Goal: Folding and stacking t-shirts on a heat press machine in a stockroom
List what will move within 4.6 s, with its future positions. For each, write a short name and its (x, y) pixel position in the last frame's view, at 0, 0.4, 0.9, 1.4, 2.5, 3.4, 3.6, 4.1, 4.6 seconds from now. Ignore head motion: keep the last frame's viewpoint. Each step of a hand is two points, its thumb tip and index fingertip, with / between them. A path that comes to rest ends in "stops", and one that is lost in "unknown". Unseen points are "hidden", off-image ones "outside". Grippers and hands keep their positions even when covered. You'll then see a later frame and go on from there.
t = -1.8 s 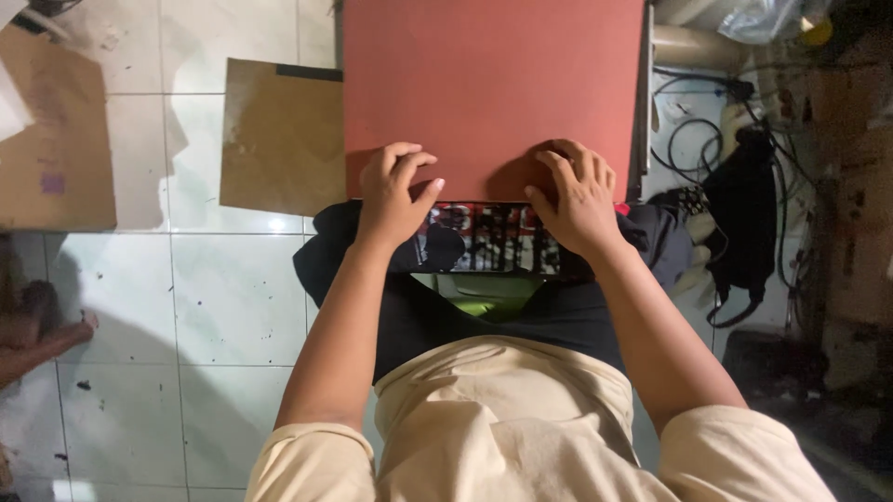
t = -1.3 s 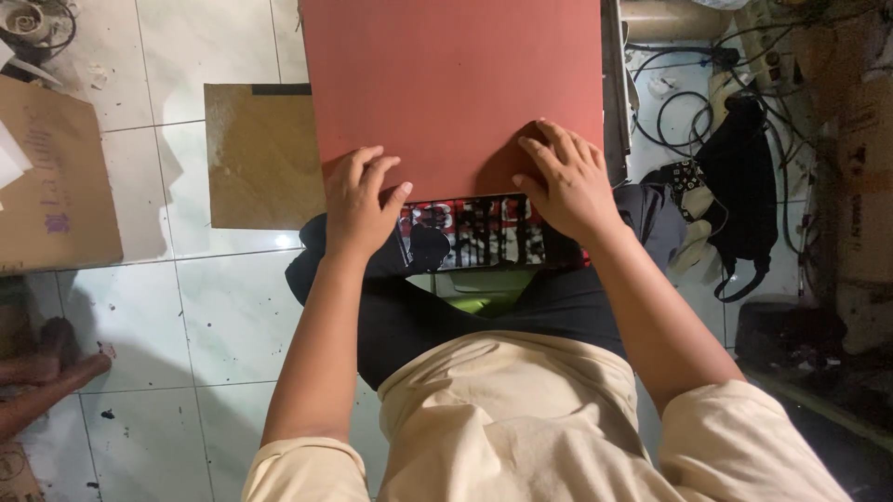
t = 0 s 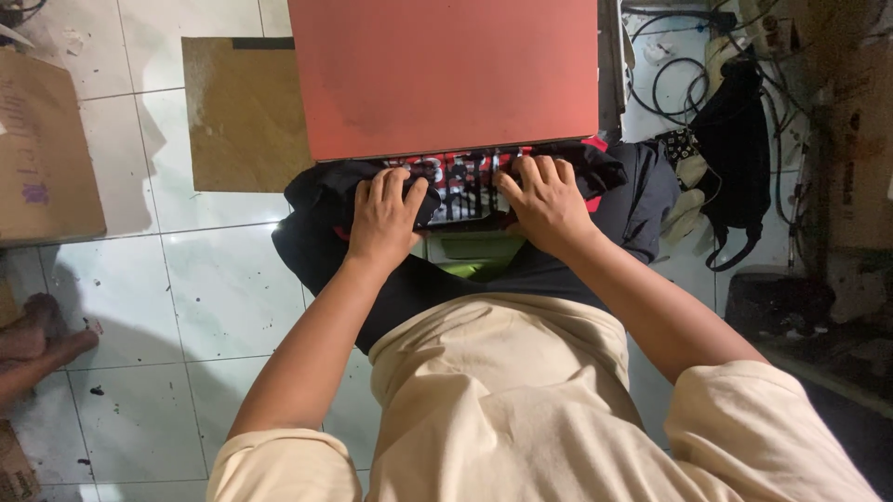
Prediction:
stack of folded black and red printed t-shirts: (460, 190) (460, 194) (449, 196) (452, 191) (453, 191) (453, 159) (454, 144) (454, 100) (445, 55)
left hand: (408, 231)/(420, 183) (410, 223)/(417, 187) (387, 219)/(389, 183) (388, 216)/(381, 176) (371, 214)/(371, 177) (368, 182)/(365, 159) (369, 165)/(359, 153) (343, 138)/(331, 118) (340, 98)/(347, 64)
right hand: (498, 213)/(505, 174) (518, 211)/(505, 183) (519, 216)/(517, 180) (528, 236)/(515, 147) (547, 201)/(545, 167) (552, 161)/(550, 134) (549, 142)/(545, 115) (568, 101)/(564, 68) (563, 75)/(556, 31)

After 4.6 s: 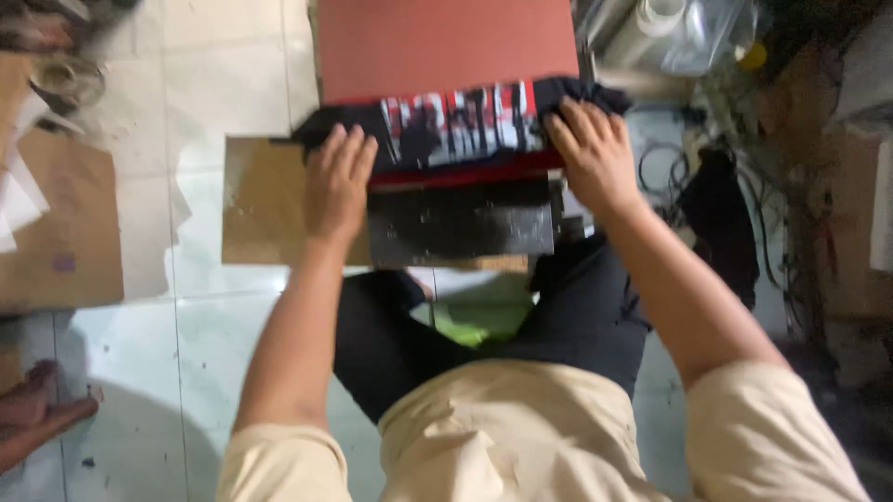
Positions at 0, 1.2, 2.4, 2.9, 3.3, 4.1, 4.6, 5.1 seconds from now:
stack of folded black and red printed t-shirts: (458, 132) (462, 144) (461, 172) (463, 168) (457, 113) (465, 167) (467, 181) (466, 134)
left hand: (365, 166)/(373, 139) (413, 158)/(387, 109) (392, 201)/(364, 159) (367, 186)/(363, 153) (351, 132)/(340, 99) (380, 199)/(373, 163) (356, 212)/(356, 197) (366, 191)/(381, 143)
right hand: (561, 148)/(552, 114) (522, 136)/(542, 86) (537, 188)/(531, 130) (562, 167)/(557, 144) (577, 120)/(580, 75) (555, 189)/(549, 143) (570, 195)/(568, 155) (562, 163)/(538, 122)

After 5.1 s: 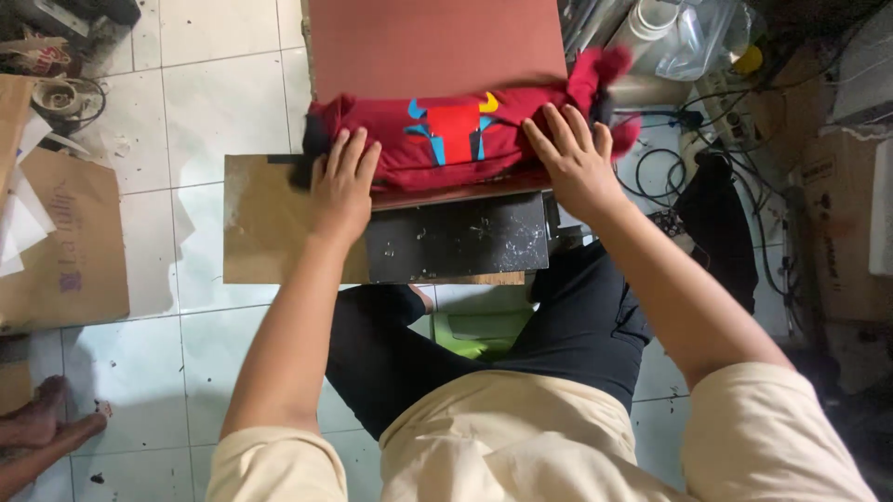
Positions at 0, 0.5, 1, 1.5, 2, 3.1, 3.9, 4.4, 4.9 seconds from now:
stack of folded black and red printed t-shirts: (458, 135) (449, 148) (453, 141) (455, 143) (450, 155) (459, 169) (459, 137) (454, 145) (456, 138)
left hand: (361, 195)/(374, 147) (417, 149)/(418, 143) (380, 160)/(377, 152) (436, 130)/(441, 101) (387, 129)/(381, 108) (360, 195)/(355, 165) (371, 176)/(361, 155) (412, 179)/(390, 132) (413, 211)/(392, 130)
right hand: (553, 161)/(528, 121) (497, 128)/(491, 112) (538, 138)/(542, 132) (466, 128)/(469, 81) (534, 142)/(527, 103) (566, 159)/(555, 124) (555, 148)/(549, 125) (509, 162)/(522, 112) (548, 191)/(541, 119)

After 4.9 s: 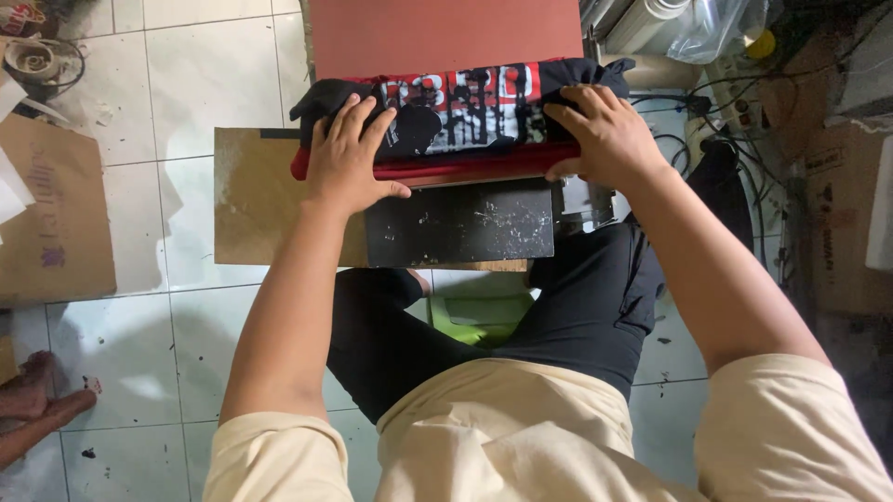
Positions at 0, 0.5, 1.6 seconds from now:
stack of folded black and red printed t-shirts: (458, 119) (461, 121) (177, 208)
left hand: (409, 194)/(391, 107) (381, 173)/(391, 115) (150, 317)/(119, 291)
right hand: (552, 178)/(548, 102) (556, 129)/(550, 93) (252, 105)/(220, 103)

